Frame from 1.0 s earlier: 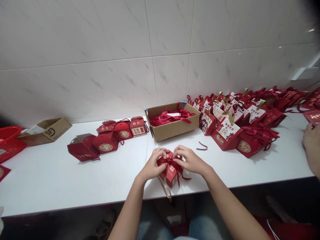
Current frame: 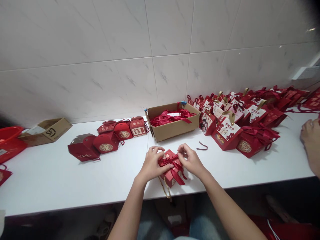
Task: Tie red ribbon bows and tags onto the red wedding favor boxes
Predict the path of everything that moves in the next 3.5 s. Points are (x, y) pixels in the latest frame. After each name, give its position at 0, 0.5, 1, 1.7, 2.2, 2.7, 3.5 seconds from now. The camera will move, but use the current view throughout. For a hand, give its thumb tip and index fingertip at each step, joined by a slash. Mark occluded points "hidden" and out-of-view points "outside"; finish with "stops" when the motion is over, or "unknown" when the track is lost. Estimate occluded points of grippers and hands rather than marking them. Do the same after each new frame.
red favor box with gold cord handles: (171, 171) (171, 172) (170, 172) (170, 172) (172, 173) (172, 170) (255, 134)
red satin ribbon: (173, 162) (173, 162) (172, 161) (173, 162) (174, 163) (174, 163) (254, 127)
left hand: (173, 166)/(165, 163) (171, 163)/(167, 163) (168, 158)/(165, 163) (173, 162)/(163, 164) (173, 160)/(162, 164) (173, 161)/(160, 165) (156, 159)/(159, 156)
right hand: (179, 155)/(179, 153) (176, 161)/(173, 158) (174, 159)/(176, 162) (172, 152)/(180, 159) (173, 147)/(180, 158) (175, 146)/(181, 157) (188, 156)/(183, 148)

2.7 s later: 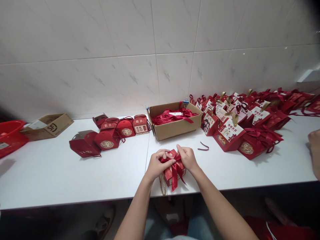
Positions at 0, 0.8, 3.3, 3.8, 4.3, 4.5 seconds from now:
red favor box with gold cord handles: (173, 169) (263, 135) stops
red satin ribbon: (175, 162) (260, 128) stops
red favor box with gold emblem and bow: (257, 143) (257, 143) (276, 139) (284, 136) (287, 136) (287, 136)
left hand: (174, 160)/(162, 163) (157, 157)/(160, 154) (170, 172)/(171, 166) (166, 170)/(166, 164) (119, 138)/(98, 137) (118, 139)/(97, 138)
right hand: (177, 145)/(182, 157) (189, 156)/(185, 147) (278, 148)/(294, 148) (269, 143)/(280, 145) (236, 159)/(253, 157) (237, 159)/(253, 157)

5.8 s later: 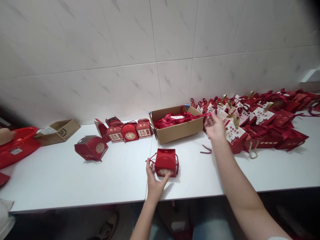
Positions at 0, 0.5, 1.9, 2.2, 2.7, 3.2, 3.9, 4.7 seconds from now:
red favor box with red cord handles: (166, 163) (166, 162) (175, 164) (174, 163) (172, 166) stops
red satin ribbon: (199, 117) hidden (224, 171) (195, 170) (200, 163) (199, 163) (174, 157) (178, 157)
left hand: (168, 172)/(148, 159) (160, 168)/(146, 158) (172, 155)/(174, 156) (166, 145)/(167, 142) (162, 155)/(161, 154) (163, 156)/(161, 155) (149, 147)/(146, 149) (160, 153)/(163, 154)

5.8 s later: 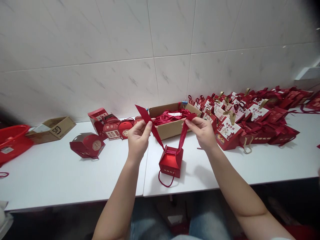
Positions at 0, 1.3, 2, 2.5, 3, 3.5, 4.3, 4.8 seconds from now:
red satin ribbon: (171, 149) (172, 120) (173, 135) (172, 136) (171, 134) (176, 158) stops
left hand: (152, 123)/(154, 119) (169, 122)/(164, 122) (170, 130)/(171, 137) (173, 136)/(170, 131) (154, 133)/(147, 130) (132, 166)/(129, 166) (172, 159)/(168, 153) (172, 159)/(167, 153)
right hand: (186, 121)/(183, 120) (178, 117)/(176, 120) (177, 131)/(174, 136) (177, 132)/(172, 133) (193, 131)/(187, 130) (216, 160)/(218, 167) (182, 158)/(178, 154) (181, 158)/(178, 154)

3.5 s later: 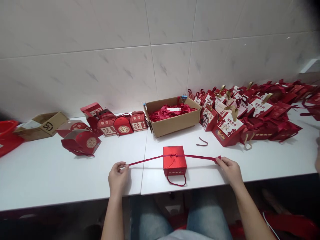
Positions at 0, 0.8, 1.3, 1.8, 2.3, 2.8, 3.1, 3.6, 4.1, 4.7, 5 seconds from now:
red satin ribbon: (174, 156) (175, 155) (175, 155) (174, 157) (175, 158) (176, 153) (178, 153) (174, 154) (170, 152) (169, 151) (170, 149)
left hand: (128, 165)/(125, 164) (170, 157)/(166, 151) (171, 158)/(164, 151) (168, 154)/(161, 162) (166, 154)/(156, 161) (169, 155)/(166, 150) (173, 151)/(174, 152) (162, 151)/(161, 154) (171, 150)/(167, 150) (170, 160)/(162, 140) (165, 156)/(166, 157)
right hand: (216, 158)/(217, 165) (180, 156)/(176, 152) (180, 157)/(176, 152) (180, 157)/(189, 166) (185, 157)/(192, 164) (188, 155)/(184, 149) (184, 156)/(181, 150) (176, 154)/(172, 154) (173, 156)/(168, 155) (172, 155)/(170, 160) (172, 154)/(173, 152)

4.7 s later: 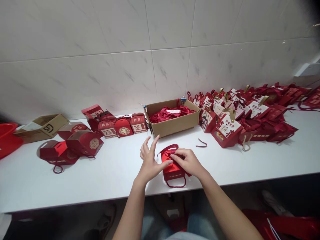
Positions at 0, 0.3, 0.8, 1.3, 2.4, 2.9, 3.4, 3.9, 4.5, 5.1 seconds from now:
red favor box with red cord handles: (173, 166) (173, 166) (173, 166) (173, 166) (172, 169) (171, 171) stops
red satin ribbon: (170, 151) (170, 150) (170, 153) (171, 155) (174, 158) (174, 161) (173, 161) (172, 165) (171, 167) (173, 164)
left hand: (170, 160)/(162, 141) (165, 157)/(167, 158) (168, 157)/(169, 157) (166, 156)/(169, 160) (170, 158)/(173, 156) (168, 160)/(173, 159) (166, 161)/(171, 159) (166, 162)/(168, 160) (162, 161)/(166, 164) (167, 157)/(164, 160)
right hand: (172, 155)/(170, 160) (172, 155)/(173, 152) (173, 157)/(169, 156) (173, 156)/(172, 160) (177, 160)/(174, 158) (180, 159)/(176, 151) (179, 166)/(174, 153) (171, 160)/(167, 154) (176, 162)/(166, 165) (179, 165)/(168, 172)

